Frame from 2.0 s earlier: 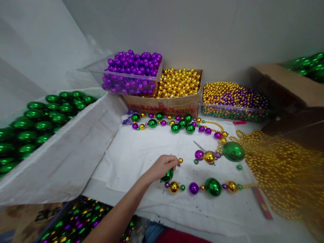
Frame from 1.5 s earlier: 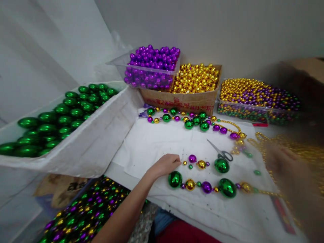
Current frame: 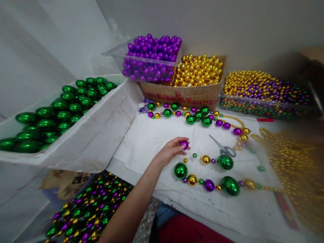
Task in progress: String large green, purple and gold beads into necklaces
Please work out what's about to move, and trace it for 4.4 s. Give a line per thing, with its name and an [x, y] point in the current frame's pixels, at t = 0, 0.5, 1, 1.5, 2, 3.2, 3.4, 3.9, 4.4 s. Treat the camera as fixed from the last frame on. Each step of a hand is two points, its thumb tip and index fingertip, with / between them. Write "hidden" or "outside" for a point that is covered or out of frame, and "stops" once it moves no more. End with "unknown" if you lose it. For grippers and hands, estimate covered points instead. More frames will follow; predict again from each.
long beading needle: [214, 136] [210, 136] [206, 136] [198, 132] [193, 135] [194, 136] [196, 136] [200, 135] [204, 135]
purple bead: [184, 144] [192, 144] [196, 137] [199, 140] [197, 141] [196, 142] [196, 142] [195, 143] [188, 140]
small green bead: [195, 155] [195, 155] [195, 155] [195, 155] [187, 149] [183, 139] [183, 139] [186, 137] [183, 132]
left hand: [186, 147]/[189, 140] [191, 146]/[193, 140] [197, 137]/[196, 132] [197, 156]/[197, 148] [195, 155]/[196, 152] [193, 145]/[192, 146] [193, 144]/[192, 146] [191, 143]/[192, 143] [183, 134]/[187, 137]

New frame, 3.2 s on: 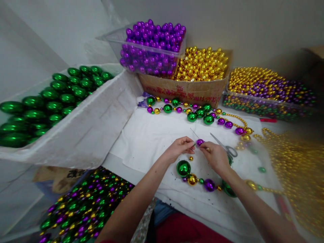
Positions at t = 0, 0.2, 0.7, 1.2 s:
long beading needle: [195, 134] [197, 135] [202, 134] [207, 134]
purple bead: [200, 142] [200, 143] [199, 145] [190, 141]
small green bead: [194, 143] [194, 143] [196, 140] [191, 134]
left hand: [195, 144]/[194, 145] [195, 143]/[193, 145] [193, 141]/[193, 142] [185, 132]/[188, 135]
right hand: [202, 148]/[199, 149] [204, 146]/[203, 148] [210, 140]/[212, 144] [218, 140]/[221, 143]

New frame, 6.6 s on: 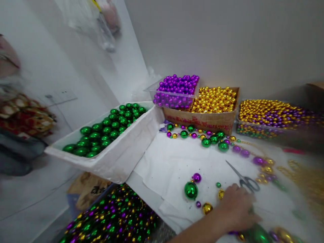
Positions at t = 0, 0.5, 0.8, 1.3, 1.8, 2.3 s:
long beading needle: hidden hidden hidden outside [269, 175] [263, 172]
left hand: [266, 222]/[259, 204] [273, 221]/[261, 201] [261, 200]/[256, 189] [263, 174]/[266, 173] [242, 153]/[244, 152] [237, 153]/[239, 152]

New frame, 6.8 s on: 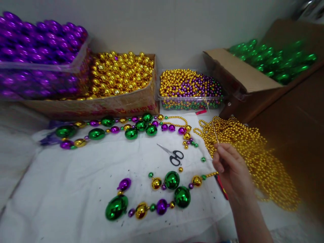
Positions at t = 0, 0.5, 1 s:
long beading needle: [212, 125] [214, 129] [202, 131]
right hand: [220, 149]/[218, 148] [222, 157]/[219, 154] [212, 159]/[209, 156]

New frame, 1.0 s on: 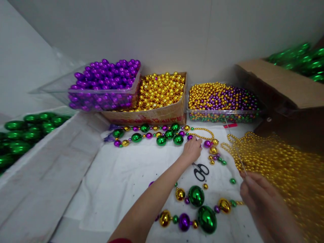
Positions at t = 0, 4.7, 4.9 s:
long beading needle: [235, 147] hidden [199, 171]
purple bead: hidden [187, 164] [193, 167]
left hand: [201, 146]/[204, 144] [183, 164]/[187, 158] [189, 162]/[194, 160]

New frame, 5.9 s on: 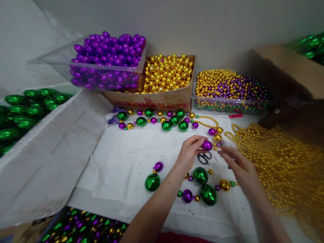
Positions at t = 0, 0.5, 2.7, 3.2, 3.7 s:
long beading needle: [214, 156] [212, 156] hidden hidden [233, 151]
purple bead: [207, 145] [207, 148] [220, 174] stops
small green bead: [233, 167] [233, 167] [233, 167] [223, 153] [213, 140]
left hand: [205, 139]/[207, 141] [205, 141]/[207, 143] [223, 161]/[231, 160] [234, 169]/[238, 167] [213, 141]/[214, 138]

